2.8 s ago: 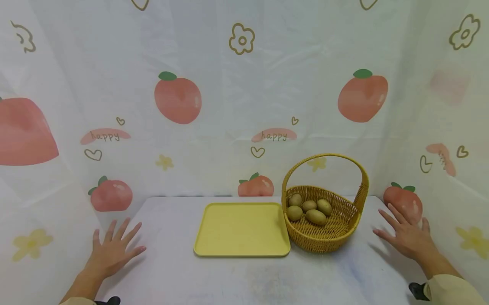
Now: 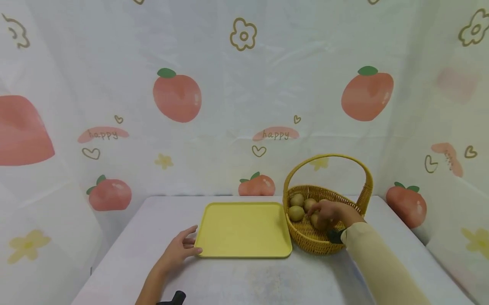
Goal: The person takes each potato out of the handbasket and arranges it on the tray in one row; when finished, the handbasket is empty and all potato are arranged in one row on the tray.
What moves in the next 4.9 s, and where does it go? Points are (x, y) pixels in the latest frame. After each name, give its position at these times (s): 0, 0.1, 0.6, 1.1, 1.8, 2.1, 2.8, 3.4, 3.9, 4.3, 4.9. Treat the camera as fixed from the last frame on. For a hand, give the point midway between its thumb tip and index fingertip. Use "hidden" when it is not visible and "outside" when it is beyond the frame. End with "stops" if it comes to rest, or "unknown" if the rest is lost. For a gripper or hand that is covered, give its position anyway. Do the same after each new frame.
yellow-brown potato: (317, 219) (317, 219) (314, 211) (309, 204) (291, 213) (271, 218) (233, 225) (210, 234) (204, 236) stops
right hand: (314, 224) (315, 224) (309, 214) (304, 207) (284, 216) (263, 222) (225, 229) (204, 237) (198, 238) (200, 236) (227, 233)

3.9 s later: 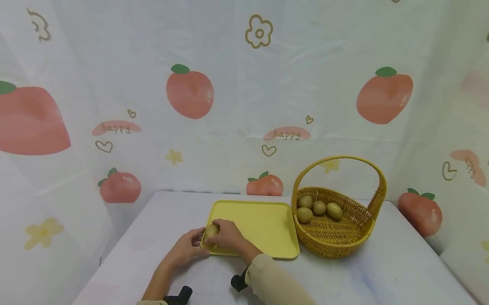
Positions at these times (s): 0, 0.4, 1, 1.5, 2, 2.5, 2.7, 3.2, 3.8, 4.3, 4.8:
right hand: (206, 234) (208, 233) (235, 232) (274, 219) (311, 200) (312, 195) (309, 199) (310, 209) (315, 218) (315, 207) (311, 209)

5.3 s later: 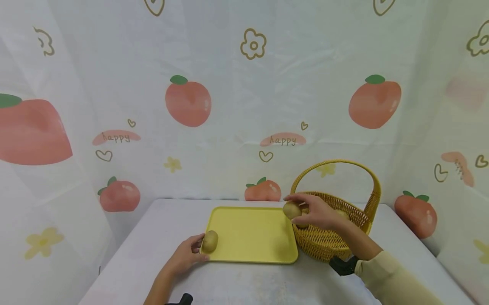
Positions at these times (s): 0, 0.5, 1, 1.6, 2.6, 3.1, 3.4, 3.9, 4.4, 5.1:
yellow-brown potato: (292, 210) (258, 220) (236, 235) (224, 241) stops
yellow-brown potato: (302, 223) (302, 223) (302, 223) (302, 223) (302, 223) (302, 223) (302, 223) (302, 223) (302, 220) (307, 210)
right hand: (286, 212) (252, 221) (230, 236) (219, 242) (253, 225) (290, 204) (301, 199) (297, 215) (300, 227) (301, 212)

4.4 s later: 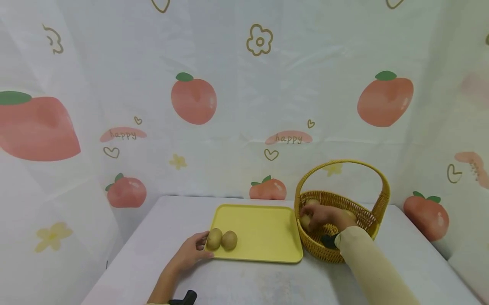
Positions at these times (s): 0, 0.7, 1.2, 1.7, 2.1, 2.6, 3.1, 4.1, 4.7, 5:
yellow-brown potato: (307, 220) (312, 210) (310, 209) (286, 212) (264, 219) (247, 235) (244, 239) stops
right hand: (306, 227) (306, 212) (304, 213) (279, 216) (257, 224) (241, 240) (237, 243) (241, 243) (255, 234) (277, 227)

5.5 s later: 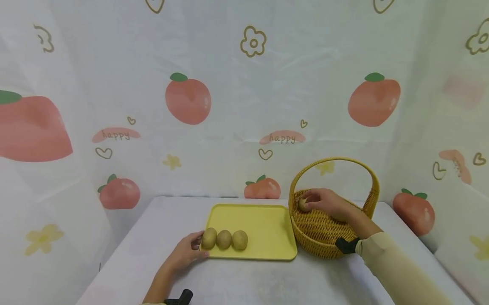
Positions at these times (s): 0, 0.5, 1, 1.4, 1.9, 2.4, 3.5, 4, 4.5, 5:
yellow-brown potato: (305, 205) (305, 205) (303, 205) (306, 209) (310, 210) (311, 206) (273, 230) (257, 240) stops
right hand: (302, 203) (309, 196) (301, 203) (302, 213) (306, 213) (305, 208) (268, 233) (253, 242) stops

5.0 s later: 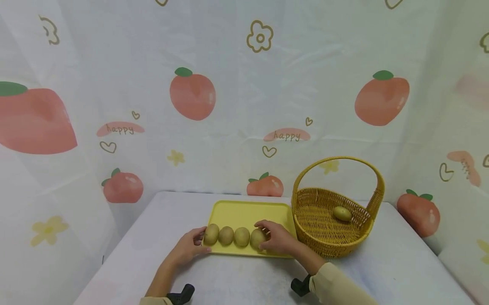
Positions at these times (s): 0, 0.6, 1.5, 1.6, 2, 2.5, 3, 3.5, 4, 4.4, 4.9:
yellow-brown potato: (342, 213) (342, 213) (342, 213) (342, 213) (342, 213) (342, 213) (342, 213) (338, 214) (329, 214) (325, 212) (315, 203)
right hand: (255, 239) (254, 239) (275, 222) (283, 215) (309, 193) (321, 189) (325, 200) (325, 208) (321, 216) (320, 217) (308, 207)

